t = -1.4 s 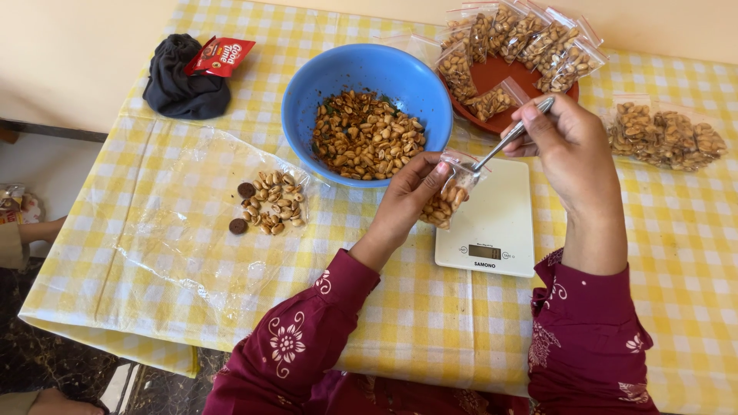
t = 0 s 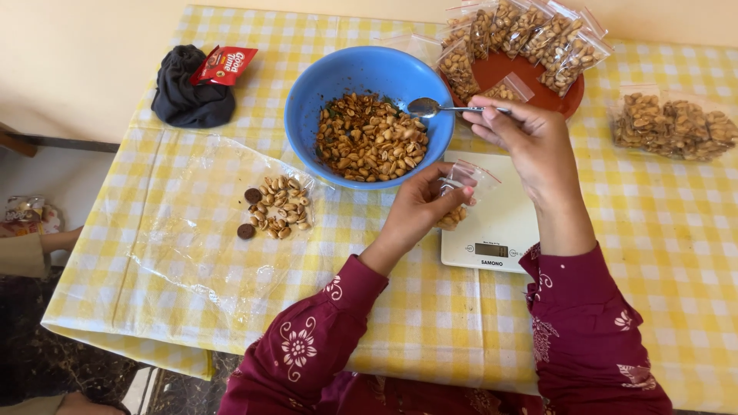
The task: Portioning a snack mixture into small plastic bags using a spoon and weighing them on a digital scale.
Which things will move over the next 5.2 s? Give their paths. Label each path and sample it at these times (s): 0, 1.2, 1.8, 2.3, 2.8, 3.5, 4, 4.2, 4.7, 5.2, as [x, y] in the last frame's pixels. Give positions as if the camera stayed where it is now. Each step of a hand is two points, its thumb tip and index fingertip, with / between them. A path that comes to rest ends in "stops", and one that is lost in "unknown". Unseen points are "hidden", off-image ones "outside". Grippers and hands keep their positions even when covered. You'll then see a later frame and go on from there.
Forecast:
metal spoon: [459, 110] outside outside [734, 47] [706, 43] [622, 89] [621, 89] [608, 98] [612, 108] [540, 122]
small clear zip bag of nuts: [460, 196] [494, 198] [492, 196] [492, 196] [497, 188] [487, 168] [486, 163] [483, 165] [485, 165] [493, 174]
left hand: [471, 188]/[470, 172] [458, 219]/[498, 191] [452, 219]/[487, 200] [458, 208]/[485, 193] [481, 197]/[497, 193] [510, 163]/[498, 128] [512, 166]/[498, 112] [515, 165]/[497, 116] [514, 163]/[498, 113] [523, 169]/[510, 105]
right hand: [489, 109]/[479, 95] outside unknown

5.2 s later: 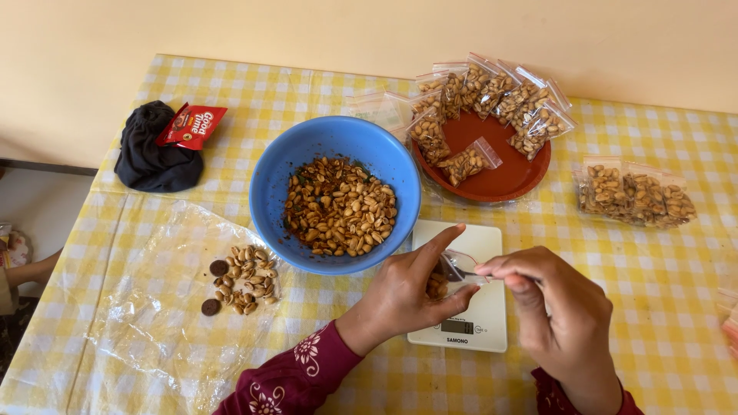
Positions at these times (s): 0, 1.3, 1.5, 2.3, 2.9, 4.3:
metal spoon: [481, 274] [516, 255] [521, 249] [507, 240] [435, 203] [383, 188]
small clear zip bag of nuts: [450, 278] [447, 278] [446, 275] [444, 266] [395, 239] [478, 277]
left hand: [474, 290]/[461, 228] [467, 290]/[456, 228] [465, 285]/[450, 222] [460, 280]/[449, 220] [410, 249]/[396, 189] [473, 299]/[485, 279]
right hand: [518, 275]/[496, 269] [564, 229]/[543, 237] [578, 224]/[556, 232] [559, 205]/[541, 215] [462, 212]/[453, 201] unknown

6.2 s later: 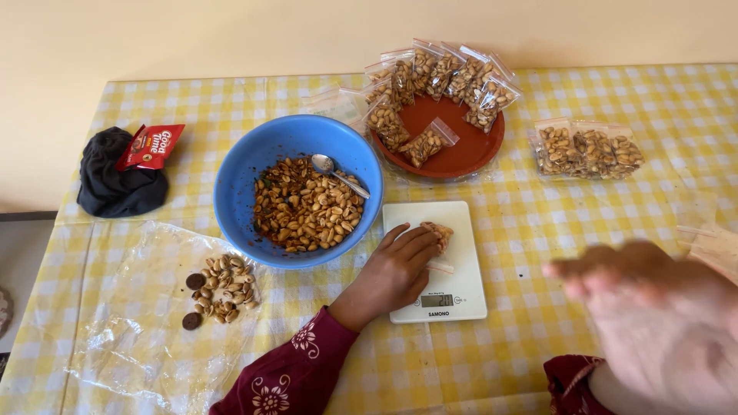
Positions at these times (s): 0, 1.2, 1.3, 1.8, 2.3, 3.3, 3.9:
small clear zip bag of nuts: [437, 246] [437, 246] [437, 246] [437, 246] [437, 246] [396, 274] [326, 276]
left hand: [425, 265]/[441, 248] [382, 281]/[411, 244] [381, 281]/[411, 244] [381, 278]/[412, 246] [384, 276]/[412, 247] [393, 261]/[398, 256] [304, 245]/[356, 249]
right hand: [722, 337]/[638, 294] [501, 204]/[493, 197] [501, 204]/[494, 198] [501, 206]/[495, 198] [496, 209]/[491, 201] [412, 297]/[407, 260] [343, 195]/[344, 179]

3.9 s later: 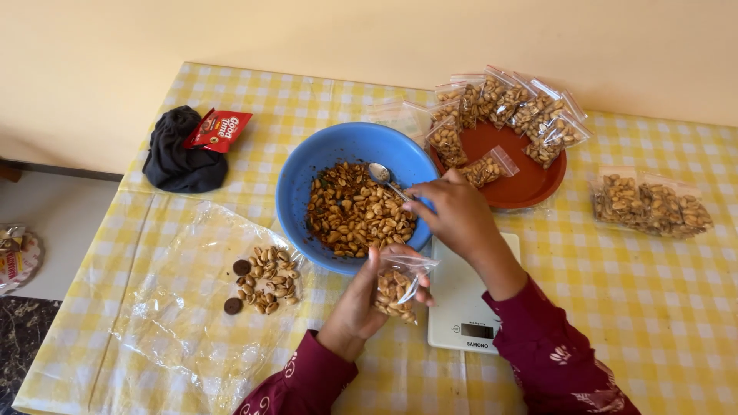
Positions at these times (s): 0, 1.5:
metal spoon: [394, 188] [456, 250]
left hand: [374, 251]/[421, 263] [399, 251]/[447, 262]
right hand: [407, 207]/[409, 191] [477, 239]/[466, 240]

